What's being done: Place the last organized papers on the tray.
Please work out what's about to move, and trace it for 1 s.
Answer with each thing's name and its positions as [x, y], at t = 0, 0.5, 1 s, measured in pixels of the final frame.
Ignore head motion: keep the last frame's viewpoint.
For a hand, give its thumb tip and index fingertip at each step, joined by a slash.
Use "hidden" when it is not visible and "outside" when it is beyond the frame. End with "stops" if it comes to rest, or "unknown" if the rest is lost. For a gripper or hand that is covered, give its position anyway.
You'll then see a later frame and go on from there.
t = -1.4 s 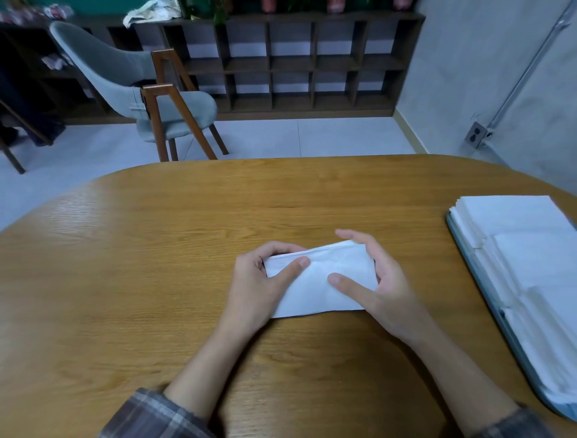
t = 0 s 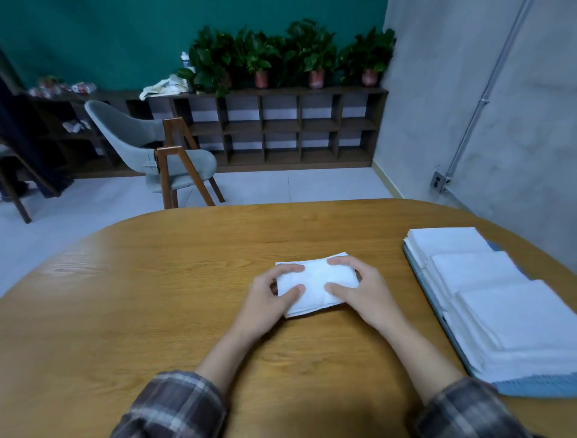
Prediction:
small stack of white paper tissues: [316, 284] [462, 252] [481, 265]
left hand: [305, 283]/[306, 268] [436, 258]/[437, 243] [462, 266]/[455, 256]
right hand: [327, 286]/[326, 264] [474, 252]/[478, 235] [504, 271]/[500, 255]

